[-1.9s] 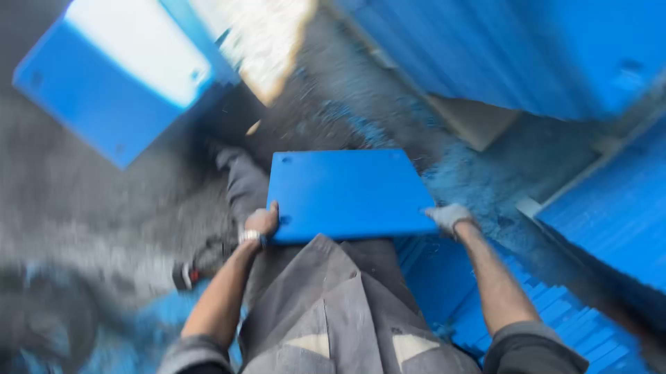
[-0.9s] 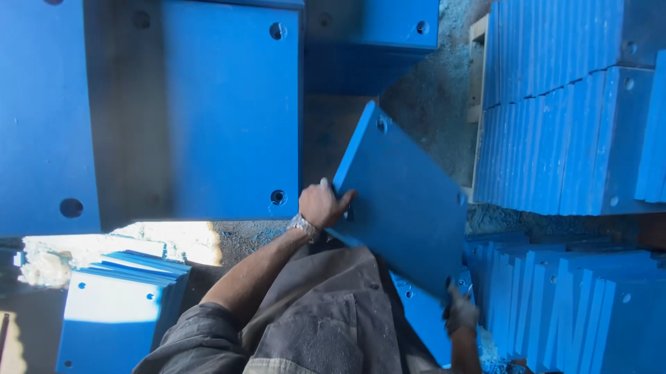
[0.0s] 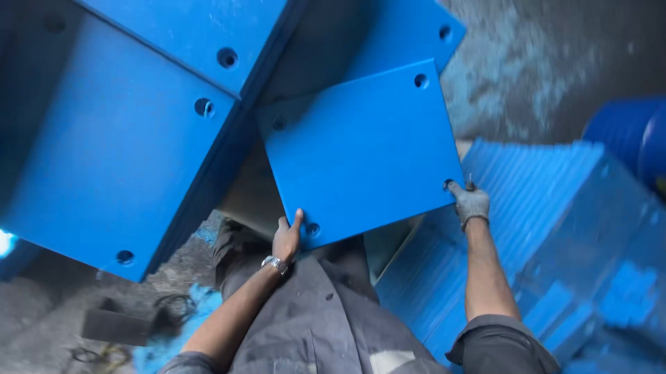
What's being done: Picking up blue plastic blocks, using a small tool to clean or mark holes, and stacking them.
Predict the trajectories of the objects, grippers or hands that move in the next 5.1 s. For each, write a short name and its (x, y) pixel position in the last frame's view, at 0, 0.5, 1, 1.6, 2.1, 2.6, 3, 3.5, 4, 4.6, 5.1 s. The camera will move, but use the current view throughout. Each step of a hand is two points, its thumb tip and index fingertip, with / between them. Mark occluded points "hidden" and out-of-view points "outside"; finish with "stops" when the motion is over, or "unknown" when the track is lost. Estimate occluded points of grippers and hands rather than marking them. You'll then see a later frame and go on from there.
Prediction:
blue plastic plate with four holes: (361, 153) (355, 71) (358, 65) (364, 60) (375, 66) (375, 66) (375, 66) hidden hidden hidden hidden
small deburring hand tool: (470, 185) (472, 26) (469, 16) (439, 82) (242, 158) (262, 232) (227, 246) (60, 262) outside outside outside
left hand: (300, 213)/(290, 221) (343, 154)/(337, 171) (338, 142)/(327, 160) (327, 154)/(324, 160) (231, 313)/(236, 314) (209, 357)/(216, 351) (190, 347)/(198, 342) outside/(80, 371) outside/(2, 351) outside outside
right hand: (451, 184)/(461, 190) (458, 32)/(466, 28) (449, 24)/(463, 31) (425, 80)/(432, 90) (254, 164)/(258, 158) (259, 243)/(266, 241) (226, 255)/(234, 250) (53, 276)/(68, 262) outside outside outside

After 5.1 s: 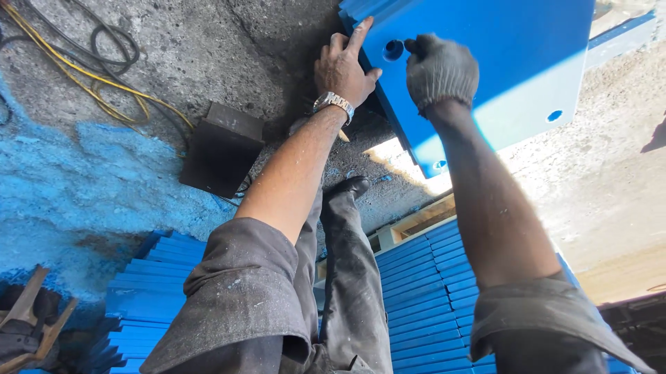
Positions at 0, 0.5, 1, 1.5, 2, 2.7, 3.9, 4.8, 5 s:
small deburring hand tool: (409, 45) (383, 57) (545, 19) hidden hidden (589, 101) (547, 117) (459, 171) (464, 182)
left hand: (377, 73)/(369, 17) (373, 71)/(370, 17) (434, 72)/outside (433, 70)/outside (432, 73)/outside (433, 70)/outside (405, 77)/outside (384, 61)/outside (391, 60)/outside
right hand: (414, 50)/(413, 43) (387, 53)/(383, 64) (551, 25)/(551, 27) outside outside (593, 105)/(592, 112) (547, 128)/(542, 137) (462, 172)/(463, 176) (464, 184)/(463, 185)

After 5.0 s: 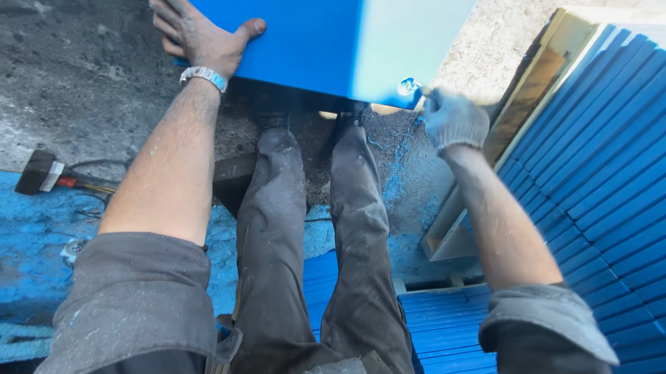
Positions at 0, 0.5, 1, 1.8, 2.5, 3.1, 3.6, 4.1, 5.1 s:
blue plastic plate with four holes: (328, 26) (328, 26) (328, 26) (328, 26) (324, 21) (317, 23) (310, 64) (334, 240) outside
small deburring hand tool: (427, 92) (423, 90) (418, 87) (404, 84) (419, 89) (444, 117) (398, 153) (401, 305) hidden
left hand: (251, 36)/outside (239, 33)/outside (249, 33)/outside (246, 36)/outside (219, 25)/outside (192, 40)/(157, 9) (188, 118)/(154, 101) (238, 131)/(212, 139) outside
right hand: (426, 96)/(433, 96) (430, 21)/(427, 36) (418, 92)/(420, 87) (420, 80)/(405, 89) (406, 88)/(433, 86) (442, 104)/(441, 114) (378, 150)/(384, 154) (385, 302)/(382, 318) outside

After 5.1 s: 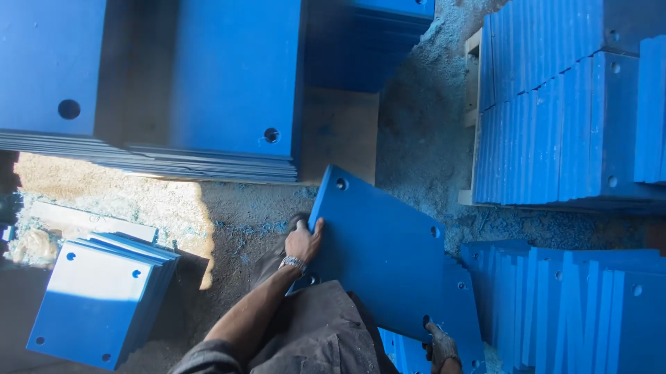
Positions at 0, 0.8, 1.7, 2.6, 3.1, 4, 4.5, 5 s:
blue plastic plate with four holes: (375, 255) (421, 83) outside outside outside hidden hidden hidden
small deburring hand tool: hidden (518, 138) outside outside (399, 116) (211, 245) outside outside
left hand: (321, 220)/(304, 229) (335, 75)/(328, 98) (368, 19)/(364, 48) (360, 61)/(362, 74) (351, 263)/(358, 264) (277, 365)/(282, 358) outside outside
right hand: (428, 322)/(427, 337) (502, 135)/(508, 148) outside outside (393, 121)/(397, 119) (206, 251)/(215, 244) outside/(71, 368) outside

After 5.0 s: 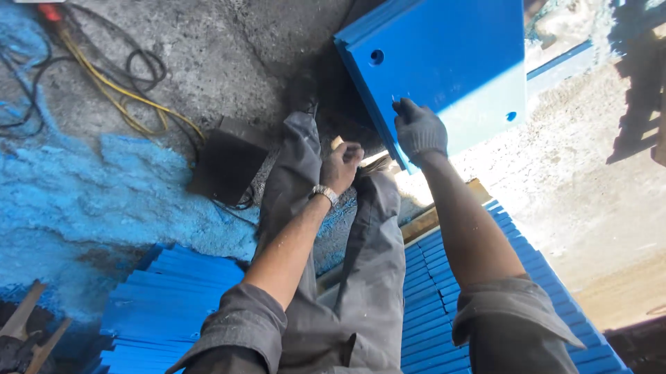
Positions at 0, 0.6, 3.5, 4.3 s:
small deburring hand tool: (398, 105) (390, 55) hidden outside
left hand: (362, 151)/(358, 149) (360, 82)/(358, 38) (408, 74)/(393, 7) (408, 72)/(395, 5)
right hand: (398, 113)/(401, 97) (392, 61)/(393, 52) unknown

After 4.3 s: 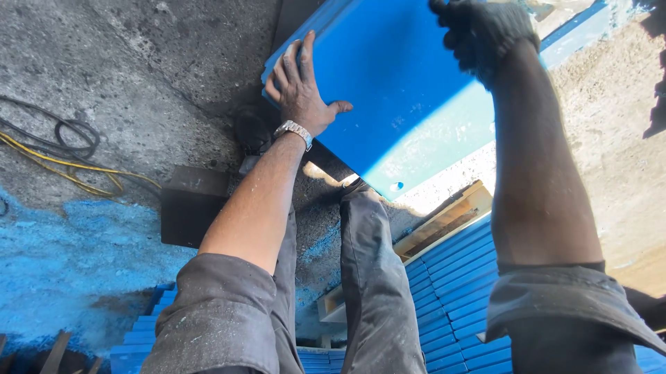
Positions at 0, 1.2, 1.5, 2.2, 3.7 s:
blue plastic plate with four holes: (395, 81) (395, 81) (395, 81) (395, 81) (375, 120)
small deburring hand tool: (435, 5) (503, 142) (504, 127) (419, 193) (410, 192)
left hand: (353, 104)/(306, 34) (332, 109)/(300, 49) (334, 111)/(301, 48) (326, 103)/(296, 56) (300, 88)/(288, 44)
right hand: (459, 2)/(462, 16) (503, 145)/(503, 149) (512, 130)/(520, 140) (417, 198)/(419, 200) (403, 188)/(409, 192)

